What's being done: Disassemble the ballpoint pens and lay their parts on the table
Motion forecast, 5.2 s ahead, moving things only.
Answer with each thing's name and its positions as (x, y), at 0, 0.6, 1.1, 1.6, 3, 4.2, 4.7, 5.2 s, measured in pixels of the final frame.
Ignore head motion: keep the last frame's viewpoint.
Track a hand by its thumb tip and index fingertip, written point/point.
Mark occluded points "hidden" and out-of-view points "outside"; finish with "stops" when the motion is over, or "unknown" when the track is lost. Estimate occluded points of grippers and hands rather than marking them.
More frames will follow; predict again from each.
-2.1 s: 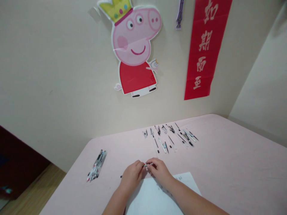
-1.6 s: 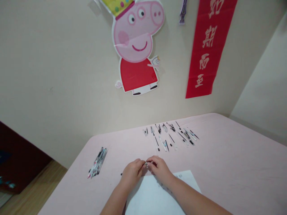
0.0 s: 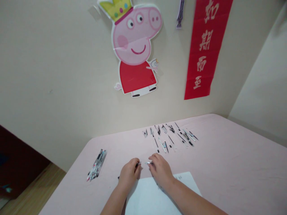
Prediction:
clear pen with black grip: (132, 167) (141, 168) (142, 168) (142, 166) (142, 167) (148, 161) (147, 163) (147, 158)
left hand: (139, 165)/(140, 165) (142, 171)/(144, 171) (142, 169)/(146, 170) (142, 168)/(146, 169) (142, 168)/(144, 169) (150, 171)/(154, 171) (156, 170)/(155, 159) (154, 170)/(155, 160)
right hand: (151, 164)/(148, 161) (148, 167)/(145, 170) (149, 167)/(146, 168) (150, 166)/(146, 167) (150, 165)/(146, 167) (159, 157)/(154, 152) (160, 156)/(156, 150) (160, 155)/(157, 149)

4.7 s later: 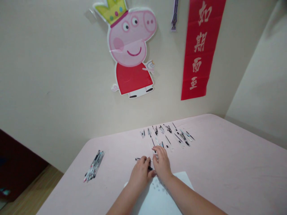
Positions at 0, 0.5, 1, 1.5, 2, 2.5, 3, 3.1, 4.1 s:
clear pen with black grip: (143, 163) (143, 158) (142, 150) (141, 151) (143, 149) stops
left hand: (152, 170)/(151, 159) (151, 170)/(152, 160) (145, 160)/(149, 153) (145, 159)/(139, 147) (145, 157)/(143, 148) (144, 159)/(142, 149) (137, 164)/(139, 157) (136, 163)/(138, 157) (99, 166)/(98, 163)
right hand: (156, 156)/(152, 150) (157, 155)/(153, 149) (157, 154)/(153, 148) (151, 162)/(145, 155) (151, 162)/(144, 156) (152, 162)/(146, 161) (151, 169)/(147, 172) stops

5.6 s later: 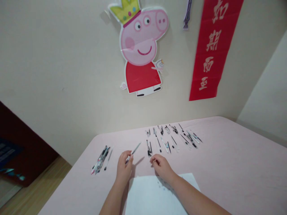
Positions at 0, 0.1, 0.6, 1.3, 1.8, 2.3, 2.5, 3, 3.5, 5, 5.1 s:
translucent gray pen: (133, 153) (138, 154) (145, 161) stops
left hand: (131, 156)/(132, 156) (136, 158)/(138, 157) (145, 165)/(145, 165) (143, 165)/(146, 166) (144, 164)/(146, 172) (143, 163)/(145, 168) (144, 165)/(145, 165) stops
right hand: (154, 163)/(150, 162) (151, 160)/(150, 158) (153, 153)/(150, 154) (152, 155)/(149, 155) stops

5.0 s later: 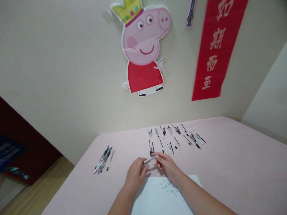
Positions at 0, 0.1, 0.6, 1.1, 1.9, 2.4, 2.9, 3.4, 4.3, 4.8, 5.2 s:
translucent gray pen: (148, 161) (148, 161) (150, 159) (149, 158) (139, 164) (143, 169) (142, 170) (147, 173) (149, 174) (141, 167) (135, 159)
thin black ink refill: hidden hidden hidden (148, 159) (144, 156) (143, 156) (141, 157) (146, 158) (157, 147) stops
left hand: (146, 166)/(148, 163) (145, 166)/(147, 164) (145, 164)/(148, 165) (143, 165)/(145, 164) (143, 162)/(143, 162) (148, 160)/(148, 163) (146, 161)/(146, 162) (151, 163)/(152, 164) (152, 167)/(154, 168) (145, 161)/(144, 159) (137, 160)/(138, 160)
right hand: (155, 156)/(152, 155) (155, 156)/(152, 155) (157, 153)/(154, 153) (161, 149)/(158, 150) (160, 150)/(158, 151) (156, 155)/(152, 155) (154, 156)/(152, 159) (150, 166)/(149, 163) (158, 155)/(156, 147) stops

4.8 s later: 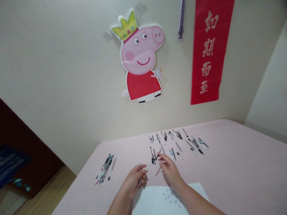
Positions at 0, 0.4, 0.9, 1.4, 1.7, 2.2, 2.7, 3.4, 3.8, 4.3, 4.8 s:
translucent gray pen: (143, 174) (137, 166) (135, 162) (137, 162) (137, 161) (140, 159) (143, 160) (139, 157) (139, 156) stops
thin black ink refill: (158, 154) (158, 154) (159, 154) (158, 153) (158, 154) (158, 154) (158, 154) (158, 154) (157, 157) (146, 154) (146, 155)
left hand: (146, 168)/(145, 166) (138, 167)/(139, 167) (134, 164)/(136, 165) (133, 165)/(136, 164) (134, 164)/(136, 164) (139, 161)/(141, 160) (142, 161)/(143, 161) (140, 157)/(139, 159) (139, 156)/(140, 156) (140, 155)/(141, 152) (138, 153)/(138, 150)
right hand: (159, 160)/(157, 153) (159, 160)/(156, 154) (159, 160)/(156, 153) (159, 161)/(156, 153) (159, 161)/(156, 153) (159, 160)/(156, 153) (159, 160)/(156, 153) (159, 161)/(156, 154) (158, 164)/(154, 157) (146, 163)/(145, 161) (146, 162)/(146, 159)

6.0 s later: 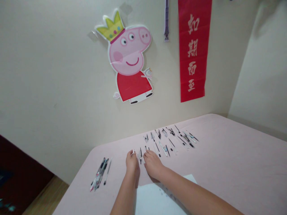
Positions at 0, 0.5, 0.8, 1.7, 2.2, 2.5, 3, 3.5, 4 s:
slim frosted pen with black end: (108, 172) (108, 172) (108, 172) (108, 172) (108, 172) (108, 172) (109, 171) (117, 171) (142, 166)
right hand: (145, 163)/(143, 158) (147, 187)/(140, 178) (147, 187)/(140, 182) (148, 181)/(142, 182) (149, 181)/(142, 184) (149, 181)/(142, 184) (149, 181)/(143, 185) (149, 181)/(142, 184) (151, 165)/(149, 159)

